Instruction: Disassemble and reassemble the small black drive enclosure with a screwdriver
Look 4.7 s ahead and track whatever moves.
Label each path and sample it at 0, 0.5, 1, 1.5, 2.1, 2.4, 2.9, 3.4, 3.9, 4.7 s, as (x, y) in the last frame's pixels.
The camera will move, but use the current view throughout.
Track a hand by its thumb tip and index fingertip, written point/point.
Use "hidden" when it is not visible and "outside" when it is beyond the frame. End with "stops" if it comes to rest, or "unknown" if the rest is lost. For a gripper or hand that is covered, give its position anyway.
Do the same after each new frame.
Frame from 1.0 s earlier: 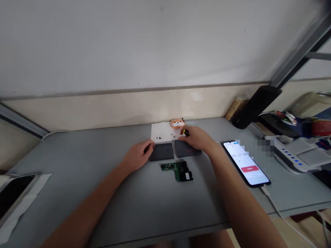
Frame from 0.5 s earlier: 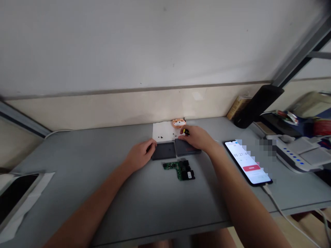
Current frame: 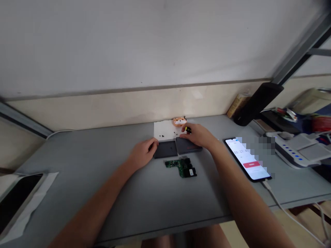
left hand: (155, 144)/(157, 147) (155, 144)/(157, 148) (155, 144)/(157, 148) (155, 144)/(157, 148) (155, 145)/(157, 148) (155, 145)/(156, 149) (155, 142)/(158, 145) (188, 179)/(192, 173) (154, 141)/(158, 142) (156, 143)/(157, 150)

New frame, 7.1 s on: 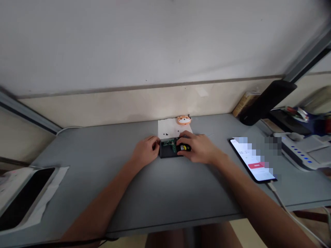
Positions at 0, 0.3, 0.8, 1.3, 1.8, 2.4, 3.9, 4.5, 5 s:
black and yellow screwdriver: (186, 147) (186, 147) (185, 148) (183, 151) (183, 151) (207, 135) (199, 127) (199, 128) (197, 131)
left hand: (155, 145)/(159, 145) (154, 146)/(159, 145) (155, 146)/(159, 146) (154, 145)/(159, 146) (163, 144)/(167, 142) (177, 157)/(177, 140) (176, 155)/(175, 142) (176, 155)/(174, 146) (172, 146)/(173, 146)
right hand: (179, 152)/(177, 146) (178, 152)/(176, 146) (178, 154)/(176, 147) (177, 156)/(175, 148) (178, 157)/(176, 149) (207, 125)/(197, 131) (211, 113)/(200, 125) (210, 111)/(202, 126) (204, 111)/(197, 128)

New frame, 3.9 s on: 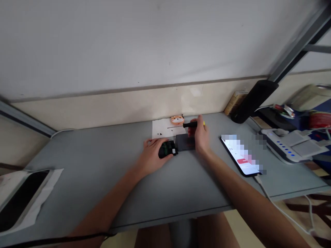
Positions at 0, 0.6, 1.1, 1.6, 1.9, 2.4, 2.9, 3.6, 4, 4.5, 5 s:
black and yellow screwdriver: (189, 125) (190, 127) (187, 130) (187, 129) (184, 130) (183, 133) (183, 134) (182, 135) (181, 134) (178, 133) (176, 130)
left hand: (169, 154)/(168, 141) (170, 153)/(167, 145) (165, 144)/(166, 145) (163, 144)/(166, 146) (163, 145)/(166, 147) (167, 151)/(170, 141) (168, 153)/(170, 142) (168, 153)/(170, 144) (168, 153)/(170, 144) (169, 153)/(169, 148) (169, 153)/(169, 149)
right hand: (200, 112)/(191, 123) (200, 110)/(193, 124) (193, 111)/(187, 127) (192, 109)/(186, 127) (184, 117)/(183, 127) (181, 122)/(182, 131) (180, 123)/(181, 131) (179, 124)/(181, 132) (177, 126)/(180, 134) (171, 125)/(177, 133) (169, 120)/(176, 127)

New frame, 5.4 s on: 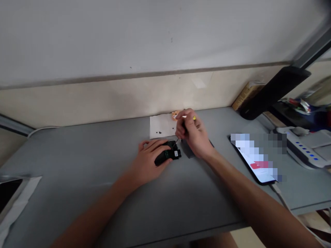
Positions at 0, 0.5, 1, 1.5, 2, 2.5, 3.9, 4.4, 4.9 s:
black and yellow screwdriver: (185, 130) (188, 127) (189, 128) (193, 126) (193, 126) (195, 125) (192, 128) (191, 128) (189, 128)
left hand: (169, 155)/(170, 151) (170, 155)/(171, 150) (169, 155)/(171, 147) (154, 147)/(158, 146) (154, 145)/(159, 146) (159, 146)/(161, 140) (170, 146)/(170, 149) (174, 155)/(173, 139) (174, 154)/(174, 141)
right hand: (187, 110)/(179, 120) (186, 110)/(189, 122) (192, 107)/(190, 124) (220, 92)/(203, 119) (218, 92)/(204, 119) (211, 93)/(204, 119) (206, 93)/(201, 121) (201, 102)/(194, 122) (195, 105)/(191, 123)

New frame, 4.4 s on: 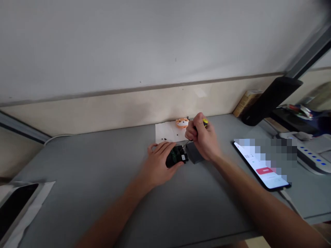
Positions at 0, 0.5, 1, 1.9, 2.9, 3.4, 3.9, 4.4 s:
black and yellow screwdriver: (195, 133) (193, 134) (189, 132) (191, 128) (191, 130) (192, 129) (189, 131) (187, 132)
left hand: (179, 160)/(178, 145) (179, 159)/(180, 147) (180, 160)/(177, 154) stops
right hand: (203, 110)/(198, 128) (198, 113)/(195, 129) (198, 111)/(184, 124) (196, 109)/(189, 124) (198, 112)/(186, 123) (199, 111)/(186, 120) (195, 114)/(186, 122) (194, 115)/(184, 122)

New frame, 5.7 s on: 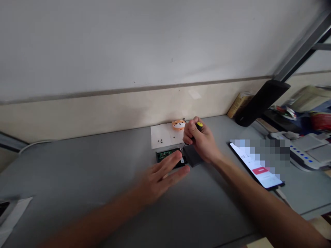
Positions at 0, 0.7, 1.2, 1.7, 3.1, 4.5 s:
black and yellow screwdriver: (192, 134) (192, 133) (193, 132) (193, 132) (192, 134) (178, 132)
left hand: (168, 173)/(189, 169) (177, 179)/(193, 174) (177, 181)/(186, 178) (176, 176)/(179, 179) (176, 165)/(176, 158) (165, 155)/(170, 155)
right hand: (189, 119)/(194, 129) (198, 113)/(186, 122) (200, 112)/(188, 125) (199, 112)/(188, 126) (199, 115)/(190, 128) (177, 130)/(176, 129)

